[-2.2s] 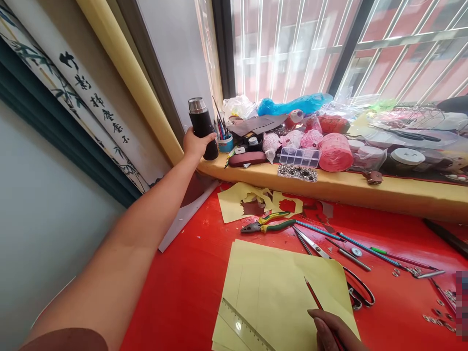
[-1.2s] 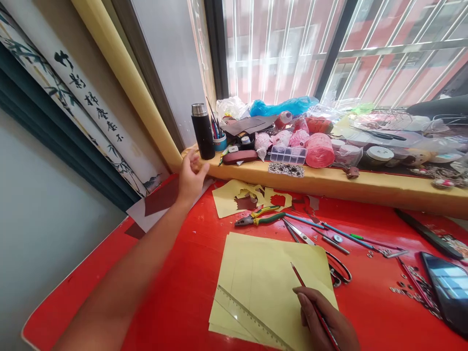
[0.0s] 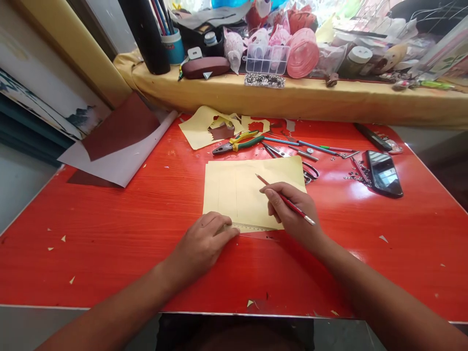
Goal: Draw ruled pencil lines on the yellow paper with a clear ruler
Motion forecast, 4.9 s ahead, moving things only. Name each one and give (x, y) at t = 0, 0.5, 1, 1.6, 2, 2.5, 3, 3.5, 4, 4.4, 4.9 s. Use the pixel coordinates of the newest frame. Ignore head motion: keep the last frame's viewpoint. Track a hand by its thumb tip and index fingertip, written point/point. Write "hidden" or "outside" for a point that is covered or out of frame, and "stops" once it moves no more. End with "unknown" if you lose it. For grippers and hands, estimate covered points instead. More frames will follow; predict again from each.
red pencil: (285, 200) (269, 188) (273, 192) (276, 197) stops
left hand: (225, 231)/(238, 232) (236, 258)/(237, 236) (240, 258)/(241, 234) (230, 254)/(228, 228) stops
right hand: (266, 190)/(260, 195) (253, 180)/(249, 187) (257, 185)/(253, 190) stops

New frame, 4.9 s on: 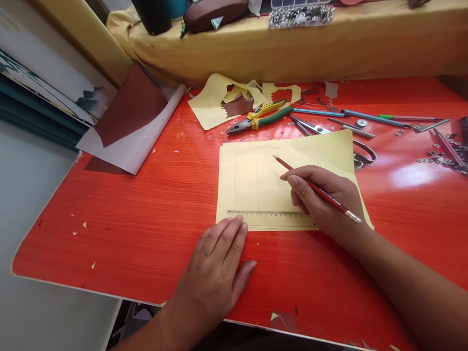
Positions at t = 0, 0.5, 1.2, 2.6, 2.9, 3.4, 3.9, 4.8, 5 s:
red pencil: (317, 188) (316, 189) (317, 189) (316, 189) (316, 189) (316, 189) (315, 190) (290, 180) (283, 174)
right hand: (289, 177)/(283, 182) (288, 177)/(283, 183) (288, 176)/(283, 183) (287, 176)/(283, 183) (287, 177)/(282, 184) (288, 177)/(283, 184) (287, 177)/(282, 184) (266, 169)/(253, 183) (265, 160)/(253, 183)

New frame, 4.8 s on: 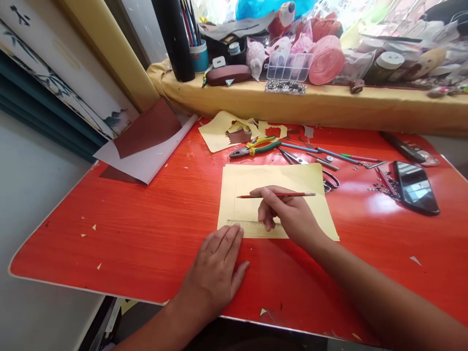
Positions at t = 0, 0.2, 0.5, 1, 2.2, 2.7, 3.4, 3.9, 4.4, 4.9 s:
red pencil: (276, 195) (272, 191) (281, 193) (277, 199) (261, 206) stops
right hand: (260, 187)/(251, 197) (260, 181)/(251, 197) (272, 180)/(261, 199) (267, 187)/(255, 209) (245, 200)/(243, 217) stops

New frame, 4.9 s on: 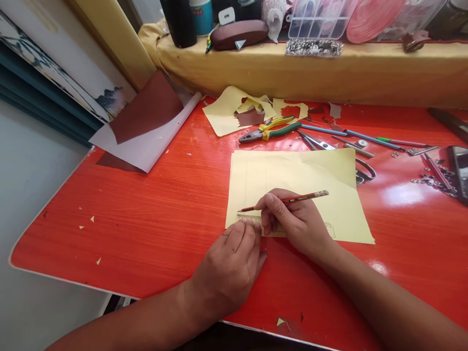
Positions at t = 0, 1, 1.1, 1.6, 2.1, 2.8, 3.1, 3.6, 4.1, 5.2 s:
red pencil: (284, 201) (282, 203) (284, 202) (282, 203) (283, 205) (305, 197) (307, 196) (310, 195) (310, 195) (310, 185)
right hand: (263, 194)/(258, 213) (263, 195)/(258, 214) (263, 195)/(258, 213) (263, 195)/(258, 214) (265, 196)/(260, 216) (280, 190)/(283, 216) (284, 188)/(287, 216) (284, 188)/(289, 216) (284, 187)/(290, 216) (280, 184)/(286, 214)

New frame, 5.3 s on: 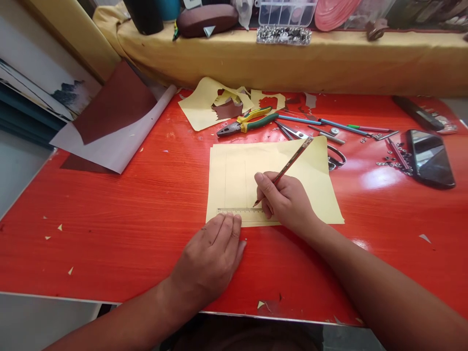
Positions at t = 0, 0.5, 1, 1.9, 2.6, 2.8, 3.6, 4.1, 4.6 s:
red pencil: (282, 173) (288, 175) (308, 198) (304, 195) (301, 196) (299, 197) (299, 197) (301, 196) (305, 197)
right hand: (253, 173)/(261, 202) (255, 170)/(251, 190) (270, 186)/(265, 207) (265, 187)/(267, 210) (265, 188)/(266, 210) (264, 187)/(266, 210) (266, 188)/(267, 209) stops

